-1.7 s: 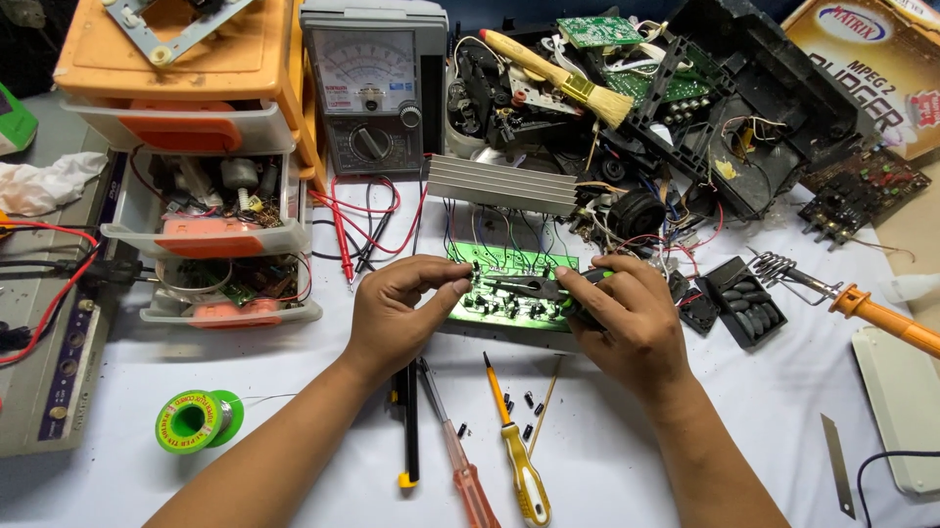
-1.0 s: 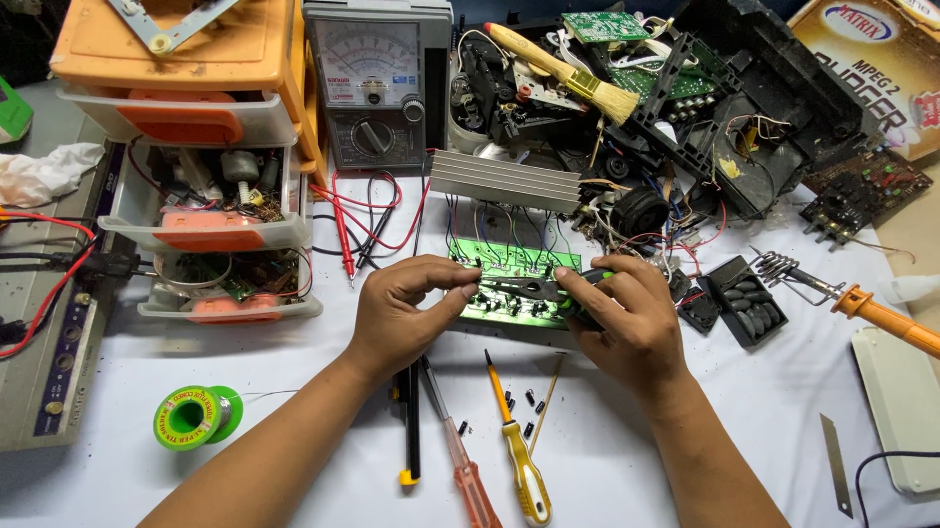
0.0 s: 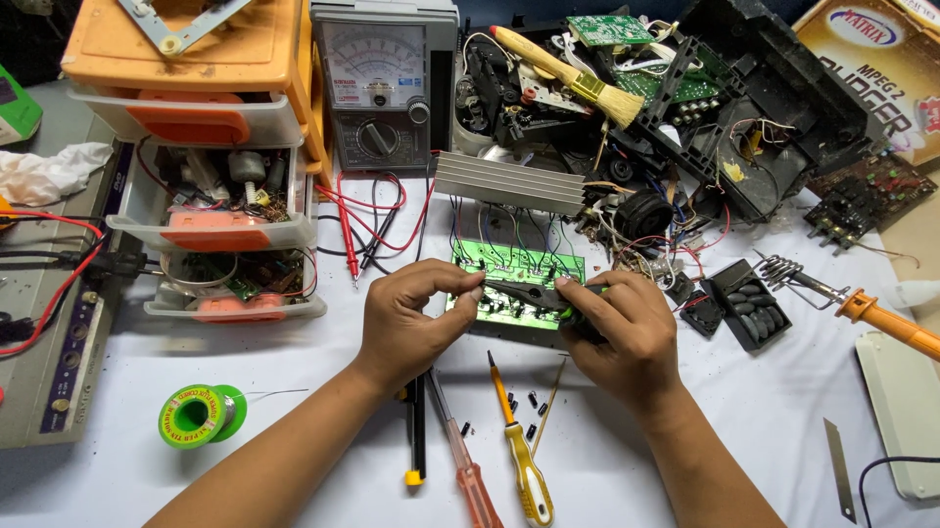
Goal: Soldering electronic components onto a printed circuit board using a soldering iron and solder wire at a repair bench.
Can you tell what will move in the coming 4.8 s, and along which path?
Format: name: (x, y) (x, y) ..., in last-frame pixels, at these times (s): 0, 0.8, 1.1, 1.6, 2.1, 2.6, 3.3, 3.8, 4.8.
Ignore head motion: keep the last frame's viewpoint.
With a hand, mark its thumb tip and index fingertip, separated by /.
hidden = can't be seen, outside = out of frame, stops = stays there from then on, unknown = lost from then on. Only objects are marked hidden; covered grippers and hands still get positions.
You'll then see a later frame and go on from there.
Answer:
right hand: (564, 301)/(557, 283) (575, 291)/(571, 276) (582, 291)/(576, 275) (577, 294)/(570, 279) (571, 297)/(563, 286) (568, 318)/(557, 294) (587, 295)/(579, 279) (590, 296)/(577, 283) (580, 306)/(574, 276)

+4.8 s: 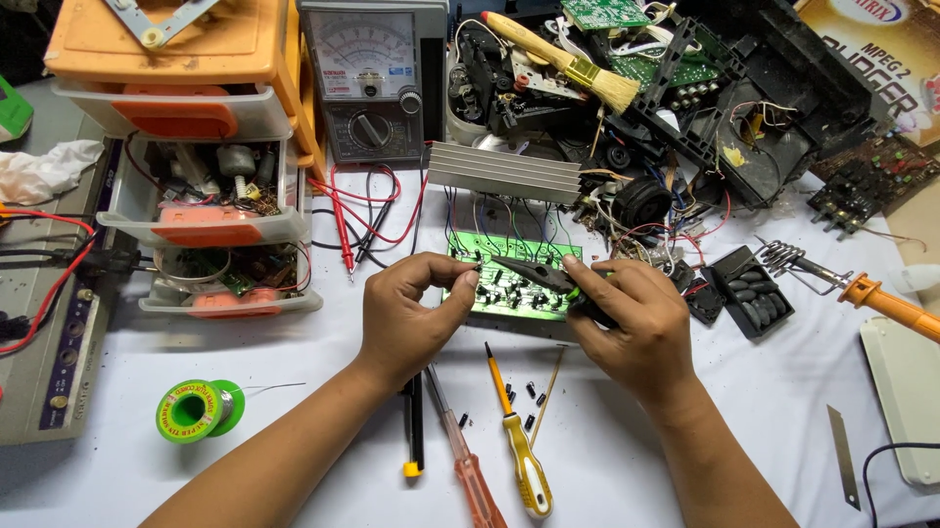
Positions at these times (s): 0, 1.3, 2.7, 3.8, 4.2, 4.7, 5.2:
green and black needle-nose pliers: (557, 280) (550, 288) (658, 244) (662, 289) (659, 360) (634, 386) (641, 390)
small black capacitor: (479, 268) (477, 264) (486, 281) (454, 247) (443, 238) (438, 238) (432, 236)
left hand: (470, 272)/(471, 270) (471, 272)/(471, 265) (483, 287)/(481, 293) (447, 254)/(447, 250) (440, 249)/(434, 242) (435, 248)/(429, 240) (428, 245)/(424, 234)
right hand: (576, 295)/(568, 264) (566, 300)/(559, 275) (682, 246)/(677, 229) (662, 315)/(668, 265) (648, 402)/(667, 355) (625, 412)/(642, 373) (894, 388)/(899, 393)

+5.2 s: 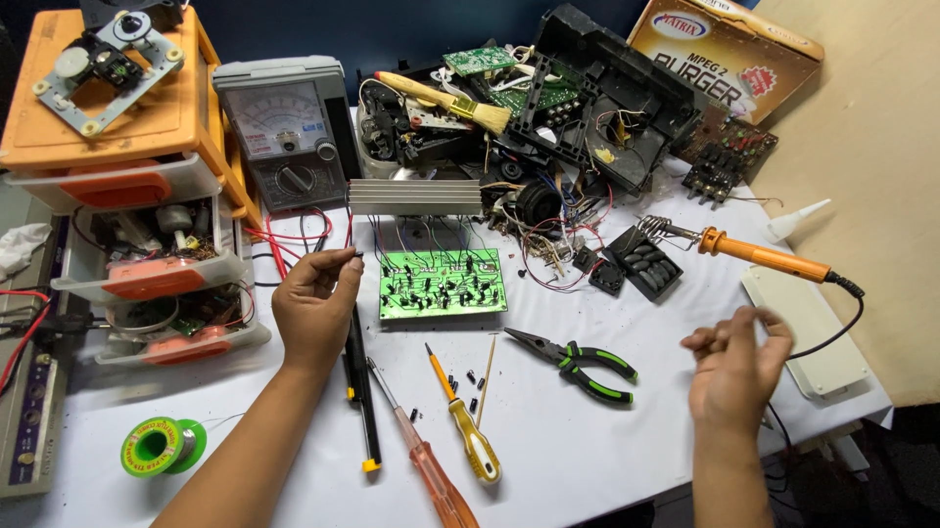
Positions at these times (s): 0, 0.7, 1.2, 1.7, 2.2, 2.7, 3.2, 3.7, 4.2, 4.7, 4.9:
orange soldering iron: (730, 246) (749, 250) (822, 252) (735, 202) (679, 207) (668, 237) (641, 256) (633, 263) stops
small black capacitor: (358, 254) (366, 257) (366, 257) (369, 251) (363, 249) (471, 237) (477, 235) (416, 249) (397, 249) stops
left hand: (356, 262)/(352, 254) (361, 266)/(358, 258) (365, 265)/(363, 254) (362, 262)/(363, 251) (354, 259)/(356, 244) (465, 240)/(473, 235) (471, 241)/(475, 233) (406, 252)/(408, 247) (390, 251)/(391, 247) stops
right hand: (746, 308)/(756, 313) (783, 243)/(778, 248) (855, 262)/(841, 257) (746, 213)/(755, 197) (694, 211)/(694, 200) (685, 236)/(685, 228) (655, 252)/(656, 246) (647, 261)/(650, 254) (644, 259)/(647, 254) (645, 251)/(641, 247) (646, 252)/(641, 249)

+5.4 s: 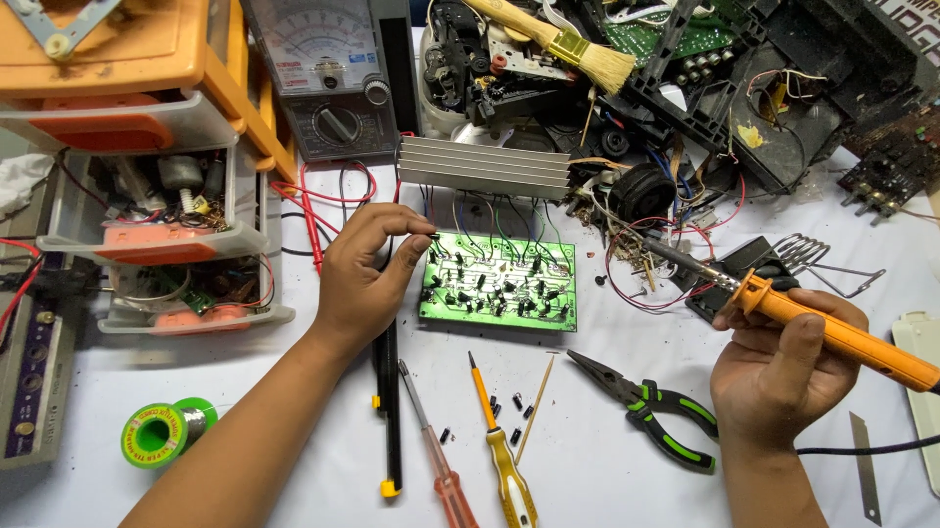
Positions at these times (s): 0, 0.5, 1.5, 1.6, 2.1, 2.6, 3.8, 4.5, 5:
orange soldering iron: (780, 308) (815, 314) (799, 312) (797, 312) (793, 314) (794, 315) (816, 324) (803, 325) (822, 326)
green circuit board with wired heat sink: (498, 280) (498, 280) (498, 280) (498, 280) (498, 280) (498, 280) (492, 282) (480, 288) (481, 288)
small black capacitor: (433, 236) (424, 234) (415, 222) (415, 222) (423, 226) (430, 230) (569, 312) (541, 319) (536, 324)
left hand: (426, 237)/(429, 232) (416, 234)/(419, 231) (404, 222)/(409, 219) (405, 223)/(411, 218) (410, 225)/(417, 221) (421, 230)/(426, 229) (563, 310)/(566, 308) (530, 322)/(536, 317) (532, 330)/(532, 327)
right hand: (811, 315)/(798, 300) (851, 330)/(837, 307) (835, 326)/(817, 306) (832, 325)/(816, 305) (830, 325)/(813, 307) (828, 324)/(810, 307) (843, 343)/(850, 323) (829, 343)/(834, 324) (864, 348)/(846, 322)

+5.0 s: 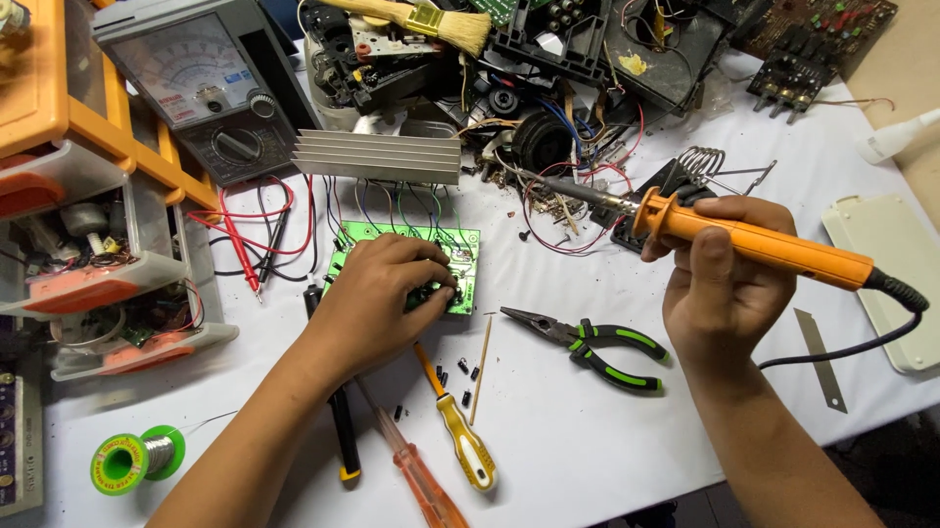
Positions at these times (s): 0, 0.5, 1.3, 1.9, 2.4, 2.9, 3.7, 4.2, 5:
orange soldering iron: (681, 223) (634, 266) (653, 194) (650, 219) (643, 227) (643, 230) (629, 235) stops
small black capacitor: (452, 287) (453, 285) (447, 247) (449, 241) hidden hidden hidden hidden hidden
left hand: (448, 294)/(450, 291) (445, 289)/(446, 282) (437, 255)/(444, 248) (438, 252)/(443, 243) (448, 250)/(454, 226) (428, 245)/(438, 212) (330, 220)/(352, 198) (340, 231)/(361, 206) (372, 197)/(368, 193)
right hand: (712, 232)/(707, 213) (654, 274)/(650, 255) (680, 193)/(676, 181) (672, 220)/(673, 210) (665, 230)/(669, 217) (665, 235)/(669, 223) (648, 239)/(656, 227) (650, 234)/(658, 223) (654, 231)/(656, 220)

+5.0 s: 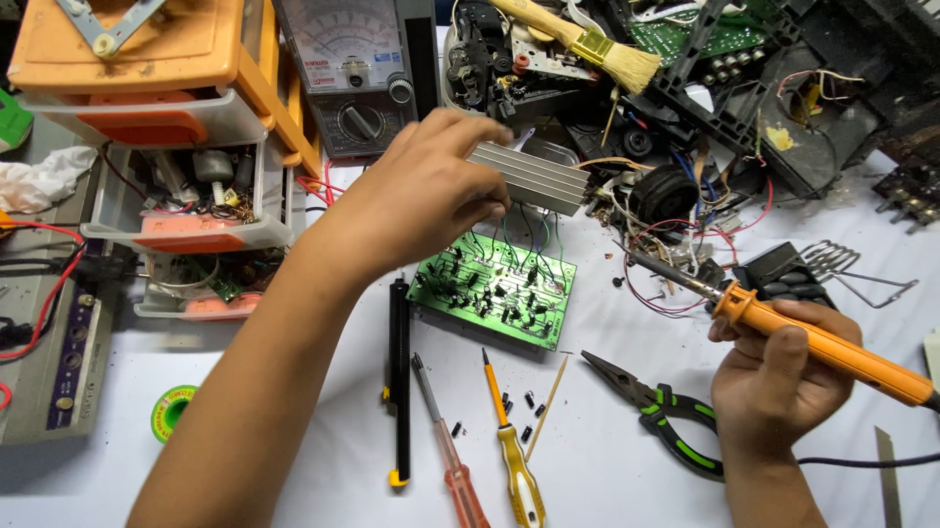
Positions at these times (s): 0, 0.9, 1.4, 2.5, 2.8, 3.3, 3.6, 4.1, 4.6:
orange soldering iron: (762, 318) (764, 322) (760, 320) (899, 280) (779, 290) (731, 294) (739, 291) (724, 290) (702, 291)
green circuit board with wired heat sink: (495, 289) (506, 285) (529, 280) stops
small black capacitor: hidden hidden hidden (449, 286) (453, 300) (506, 277) (518, 252) (523, 247) (517, 244)
left hand: (499, 215)/(493, 208) (512, 211)/(508, 209) (523, 206)/(521, 204) (440, 294)/(443, 281) (443, 308)/(451, 299) (489, 282)/(502, 274) (502, 259)/(518, 248) (513, 256)/(524, 243) (508, 254)/(519, 235)
right hand: (793, 328)/(787, 313) (795, 331)/(785, 311) (789, 330)/(780, 313) outside/(922, 274) (818, 300)/(807, 278) (762, 304)/(754, 285) (770, 300)/(762, 285) (753, 298)/(748, 284) (729, 301)/(729, 287)

